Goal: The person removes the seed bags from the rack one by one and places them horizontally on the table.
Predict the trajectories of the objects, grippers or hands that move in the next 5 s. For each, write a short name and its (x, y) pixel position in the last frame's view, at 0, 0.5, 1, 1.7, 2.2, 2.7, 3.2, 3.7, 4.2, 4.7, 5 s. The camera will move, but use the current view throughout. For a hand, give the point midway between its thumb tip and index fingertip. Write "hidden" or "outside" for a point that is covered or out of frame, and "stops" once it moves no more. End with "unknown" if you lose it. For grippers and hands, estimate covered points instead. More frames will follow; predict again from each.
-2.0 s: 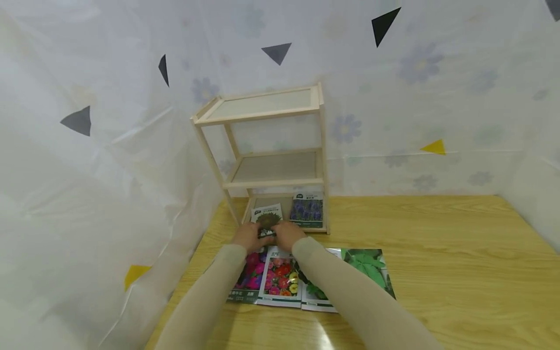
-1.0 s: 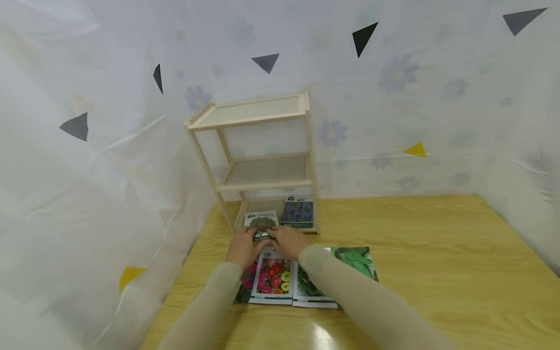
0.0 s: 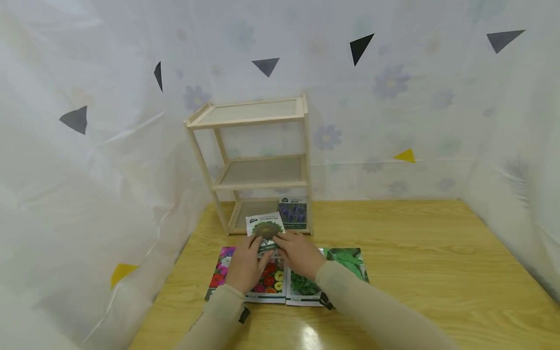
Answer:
white sunflower seed packet: (266, 231) (280, 238) (302, 241) (319, 247) (336, 253) (354, 258) (366, 260) (376, 266) (383, 270) stops
left hand: (270, 244) (282, 251) (301, 257) (307, 251) (320, 253) (338, 257) (358, 270) (374, 281) (383, 286) (385, 288) (386, 290)
right hand: (278, 246) (293, 253) (319, 261) (337, 260) (352, 252) (369, 259) (379, 262) (389, 268) (395, 272) (397, 277) (396, 278)

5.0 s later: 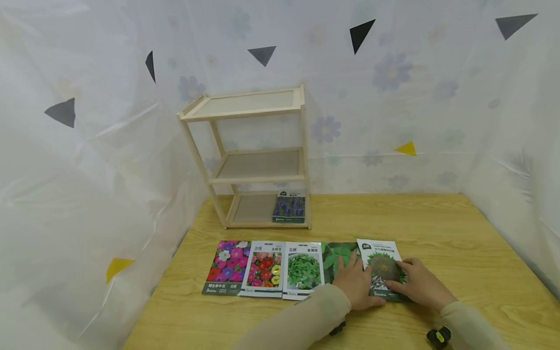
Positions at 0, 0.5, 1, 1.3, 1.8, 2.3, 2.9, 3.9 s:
left hand: (383, 284) (386, 285) (388, 290) (388, 292) (389, 293) (389, 294) (389, 294) (290, 221)
right hand: (394, 273) (395, 274) (396, 276) (396, 275) (397, 275) (398, 276) (397, 275) (334, 247)

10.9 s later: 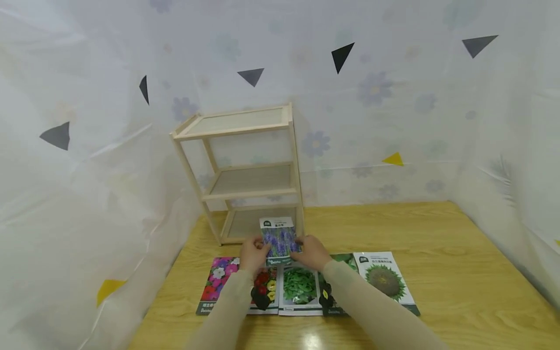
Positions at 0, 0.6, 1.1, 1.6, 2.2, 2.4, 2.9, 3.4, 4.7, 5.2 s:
purple lavender seed packet: (280, 241) (285, 249) (291, 250) (309, 248) (337, 247) (346, 246) (374, 244) (396, 250) (419, 273) (422, 274)
left hand: (270, 241) (272, 251) (277, 254) (298, 254) (334, 263) (344, 261) (373, 260) (396, 268) (425, 289) (430, 290)
right hand: (295, 248) (300, 252) (308, 252) (329, 253) (355, 251) (364, 250) (391, 248) (411, 253) (438, 275) (442, 276)

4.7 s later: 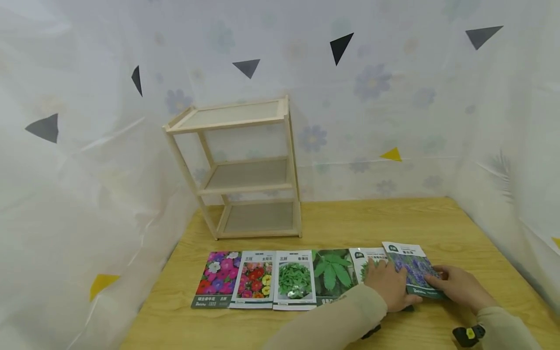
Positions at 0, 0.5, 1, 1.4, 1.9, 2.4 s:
left hand: (418, 285) (423, 286) (425, 291) (427, 295) stops

